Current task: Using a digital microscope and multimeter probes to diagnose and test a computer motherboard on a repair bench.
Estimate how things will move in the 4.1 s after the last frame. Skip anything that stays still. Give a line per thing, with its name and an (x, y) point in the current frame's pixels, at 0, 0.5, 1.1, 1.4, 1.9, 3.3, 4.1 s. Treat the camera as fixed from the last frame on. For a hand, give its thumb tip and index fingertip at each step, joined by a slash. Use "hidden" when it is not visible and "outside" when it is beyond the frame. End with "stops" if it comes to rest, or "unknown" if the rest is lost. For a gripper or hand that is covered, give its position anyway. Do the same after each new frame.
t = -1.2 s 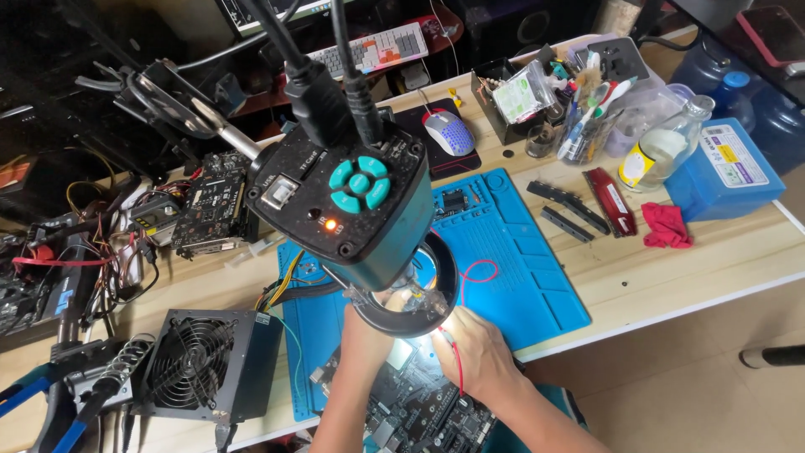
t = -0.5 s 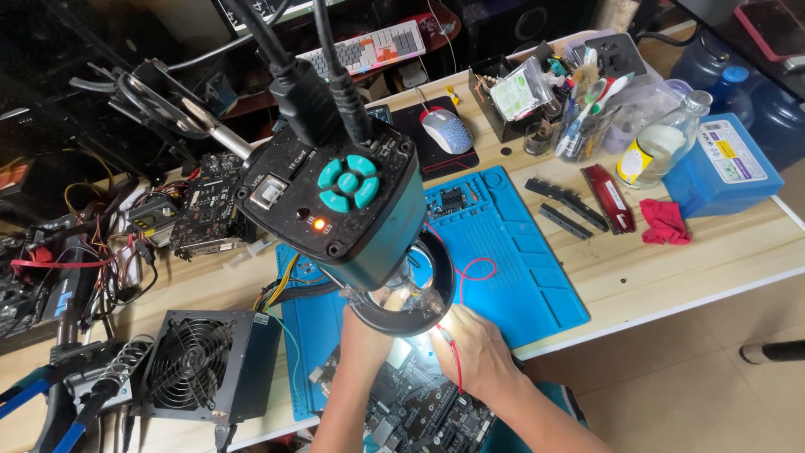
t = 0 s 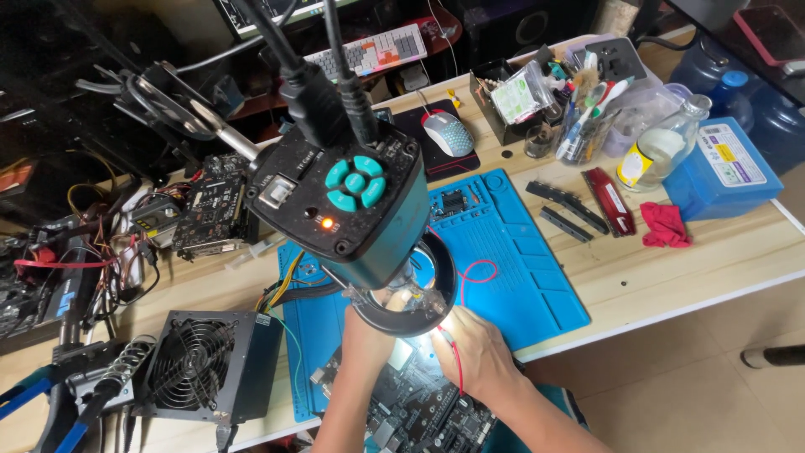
red multimeter probe: (447, 337) (448, 336) (447, 335) (448, 335) (448, 335) (446, 335) (490, 302)
left hand: (409, 295)/(404, 316) (405, 293)/(408, 308) (407, 293)/(409, 308) (408, 291)/(407, 310) (407, 293)/(407, 310) (406, 282)/(412, 286) (380, 297)/(385, 287)
right hand: (440, 327)/(447, 341) (440, 328)/(448, 346) (439, 328)/(448, 344) (439, 327)/(446, 341) (442, 327)/(452, 345) (439, 324)/(448, 339) (483, 302)/(470, 296)

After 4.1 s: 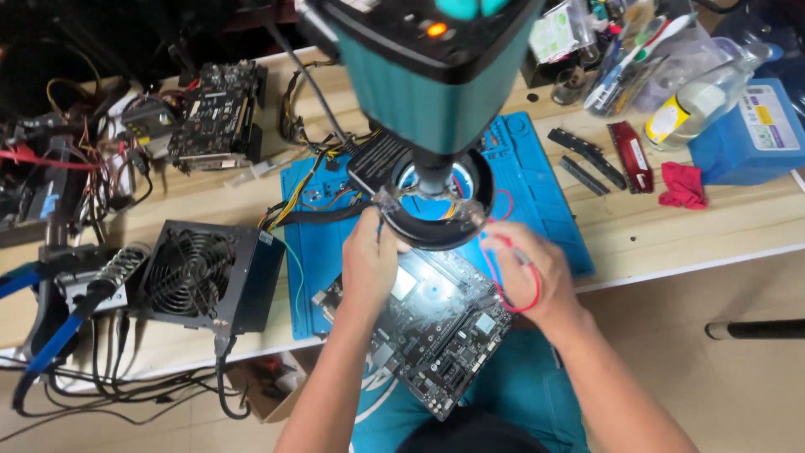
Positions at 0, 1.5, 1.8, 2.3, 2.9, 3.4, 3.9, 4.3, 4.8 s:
red multimeter probe: (501, 243) hidden hidden hidden hidden (455, 249) (455, 249) (455, 249) (481, 253)
black multimeter probe: (379, 226) (387, 225) (387, 225) (390, 224) (387, 224) (384, 226) (358, 227) (361, 224) (373, 218)
black sleeved power supply cable: (346, 213) (346, 213) (346, 213) (346, 213) (346, 213) (332, 204) (327, 198) (334, 199) (334, 199)
left hand: (388, 227)/(394, 218) (421, 254)/(403, 227) (421, 256)/(405, 227) (421, 257)/(406, 228) (418, 259)/(406, 229) (414, 254)/(403, 225) (382, 235)/(384, 218) (363, 226)/(371, 210) (388, 225)/(392, 211)
right hand: (494, 241)/(482, 234) (439, 236)/(454, 229) (426, 235)/(448, 233) (428, 235)/(450, 237) (429, 234)/(452, 233) (459, 200)/(467, 191) (444, 201)/(443, 194) (454, 213)/(446, 207) (480, 245)/(488, 242)

